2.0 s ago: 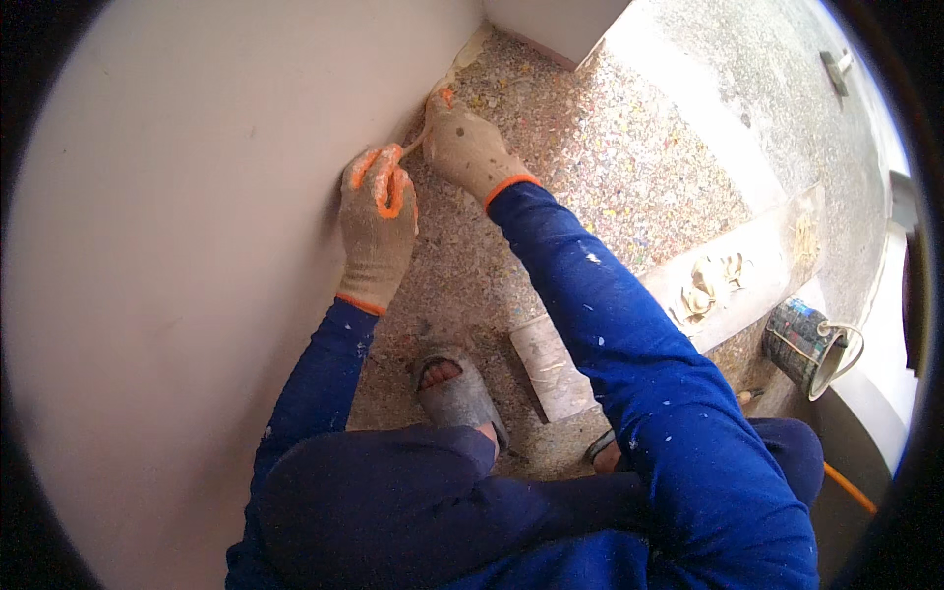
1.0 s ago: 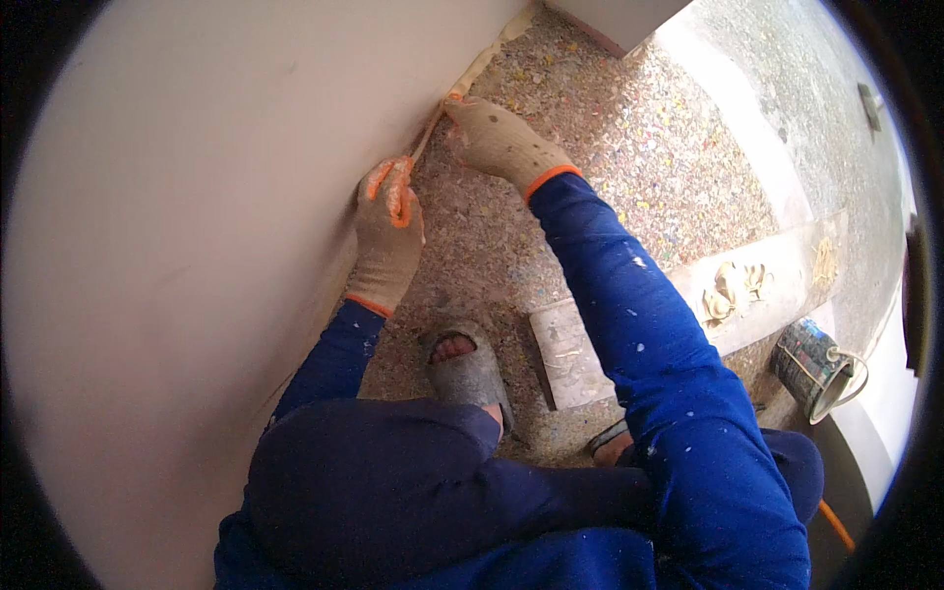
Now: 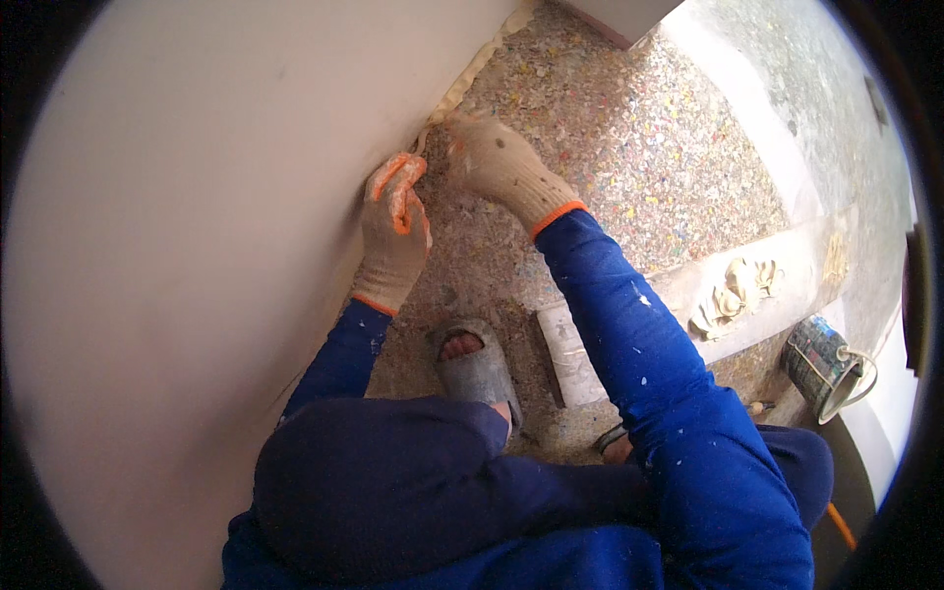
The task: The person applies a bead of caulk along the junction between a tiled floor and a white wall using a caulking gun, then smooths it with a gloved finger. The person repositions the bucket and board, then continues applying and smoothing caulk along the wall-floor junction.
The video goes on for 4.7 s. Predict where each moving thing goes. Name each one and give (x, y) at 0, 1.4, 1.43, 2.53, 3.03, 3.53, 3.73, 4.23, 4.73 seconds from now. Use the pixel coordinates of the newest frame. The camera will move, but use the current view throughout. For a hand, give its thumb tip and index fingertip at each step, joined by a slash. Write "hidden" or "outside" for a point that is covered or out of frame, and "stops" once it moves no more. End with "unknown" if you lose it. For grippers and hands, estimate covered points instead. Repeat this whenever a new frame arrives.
left hand: (414, 191)/(419, 162) (430, 208)/(417, 168) (430, 209)/(416, 169) (429, 203)/(420, 162) (423, 217)/(417, 173) (413, 266)/(400, 229) (373, 326)/(353, 295) (354, 415)/(350, 392) (366, 414)/(361, 391)
right hand: (452, 153)/(447, 139) (447, 133)/(446, 125) (449, 134)/(447, 124) (453, 167)/(444, 138) (446, 182)/(439, 156) (415, 172)/(427, 125) (428, 168)/(431, 142) (488, 63)/(503, 35) (482, 99)/(474, 78)

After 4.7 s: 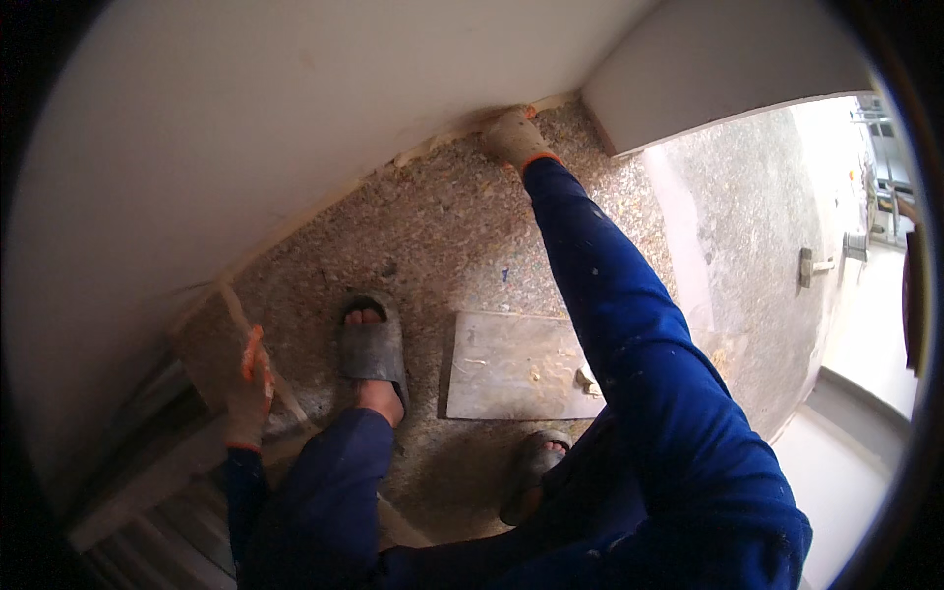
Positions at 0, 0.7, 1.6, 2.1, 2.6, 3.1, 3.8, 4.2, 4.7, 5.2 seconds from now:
left hand: (256, 350)/(258, 330) (263, 366)/(259, 345) (266, 362)/(269, 341) (267, 362)/(269, 344) (267, 360)/(269, 336) (260, 369)/(263, 347) (271, 363)/(274, 342) (247, 401)/(262, 385) (260, 383)/(264, 366) (264, 400)/(263, 383)
right hand: (487, 143)/(489, 126) (513, 129)/(518, 115) (454, 154)/(459, 142) (443, 160)/(447, 140) (454, 161)/(472, 133) (488, 137)/(514, 111) (442, 160)/(476, 126) (528, 114)/(566, 93) (495, 131)/(531, 107) (472, 135)/(508, 106)

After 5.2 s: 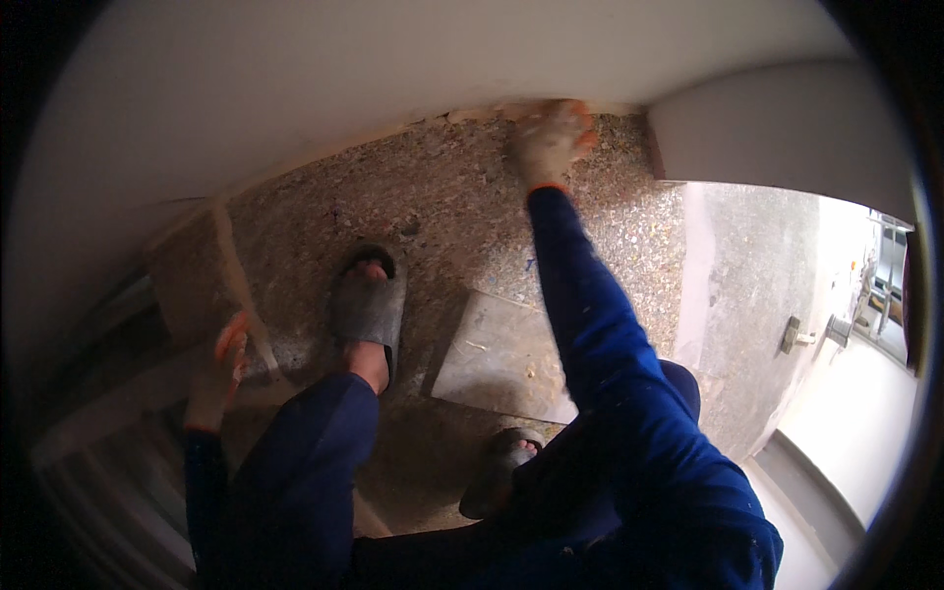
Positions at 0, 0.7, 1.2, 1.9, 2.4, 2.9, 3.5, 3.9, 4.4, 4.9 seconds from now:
left hand: (235, 341)/(237, 321) (250, 341)/(257, 320) (255, 331)/(262, 312) (263, 337)/(268, 315) (261, 333)/(271, 316) (266, 318)/(274, 301) (274, 322)/(279, 306) (272, 322)/(277, 308) (261, 328)/(266, 312) (269, 328)/(276, 313)
right hand: (528, 114)/(573, 97) (430, 129)/(480, 106) (412, 137)/(459, 108) (436, 156)/(454, 124) (417, 169)/(442, 135) (414, 171)/(428, 141) (406, 170)/(433, 142) (406, 151)/(438, 126) (414, 127)/(468, 104) (414, 127)/(465, 107)

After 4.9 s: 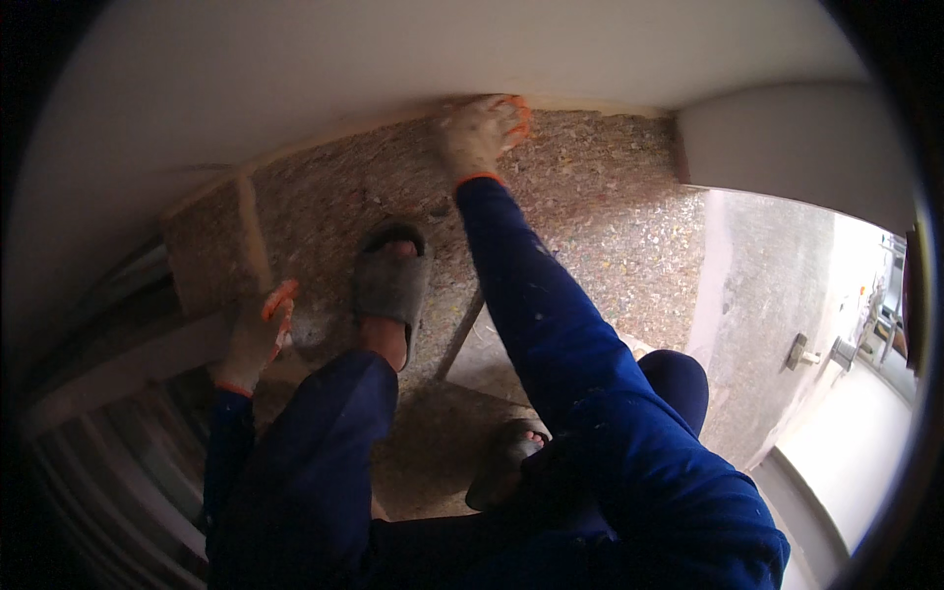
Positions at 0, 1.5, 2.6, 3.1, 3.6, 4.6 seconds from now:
left hand: (288, 301)/(294, 286) (281, 308)/(290, 295) (291, 304)/(298, 288) (290, 309)/(296, 295) (290, 306)/(294, 290) (294, 286)/(301, 267)
right hand: (449, 111)/(500, 97) (530, 98)/(585, 90) (401, 135)/(462, 110) (393, 127)/(444, 104) (423, 130)/(473, 100) (532, 128)/(571, 113)

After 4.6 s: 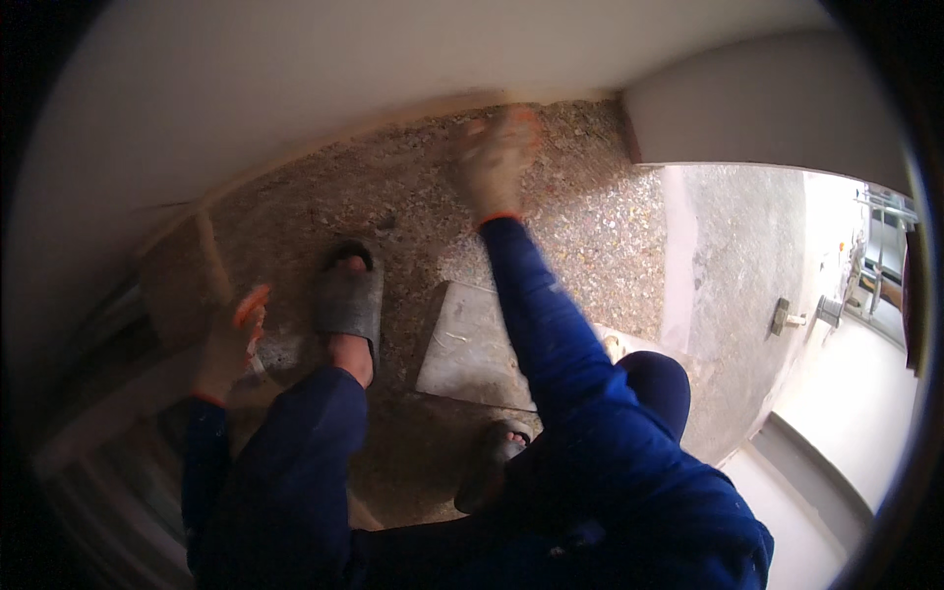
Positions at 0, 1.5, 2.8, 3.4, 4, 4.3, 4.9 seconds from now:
left hand: (257, 314)/(263, 294) (250, 316)/(257, 302) (253, 327)/(259, 315) (248, 341)/(253, 325) (255, 328)/(261, 312) (251, 332)/(256, 316) (247, 331)/(255, 314)
right hand: (471, 129)/(511, 108) (568, 99)/(591, 89) (508, 115)/(542, 93) (542, 96)/(580, 95) (489, 93)/(525, 83) (381, 134)/(417, 105) (454, 104)/(496, 85)

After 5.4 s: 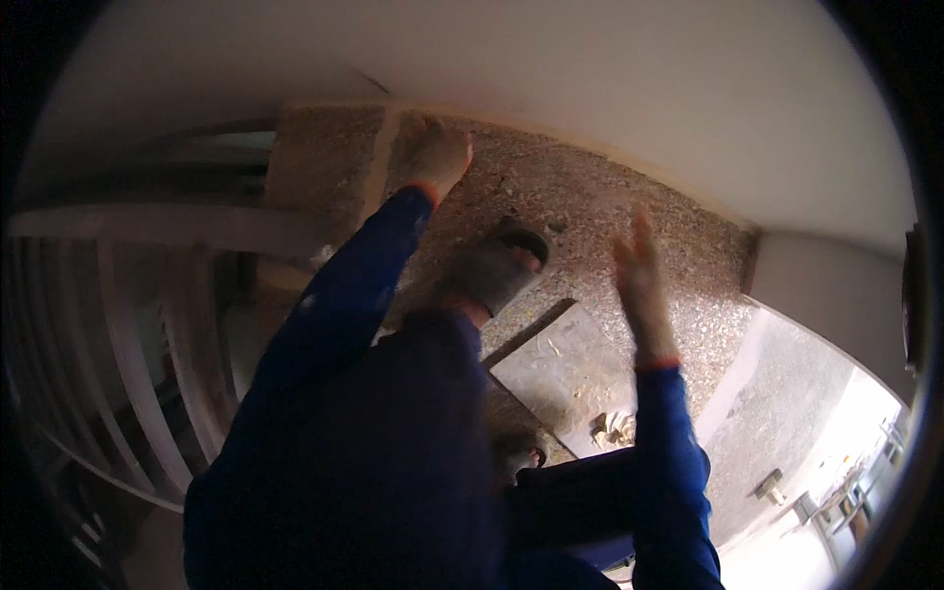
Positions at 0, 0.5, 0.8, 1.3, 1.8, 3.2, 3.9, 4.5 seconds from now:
left hand: (454, 154)/(446, 125) (528, 148)/(494, 120) (461, 134)/(443, 130) (434, 119)/(404, 107) (465, 128)/(433, 108) (681, 259)/(682, 218) (535, 187)/(563, 152) (392, 194)/(388, 162)
right hand: (615, 239)/(636, 212) (680, 414)/(692, 387) (683, 424)/(695, 398) (677, 409)/(689, 382) (677, 413)/(688, 385) (668, 460)/(684, 427) (673, 417)/(687, 382) (732, 219)/(744, 223)

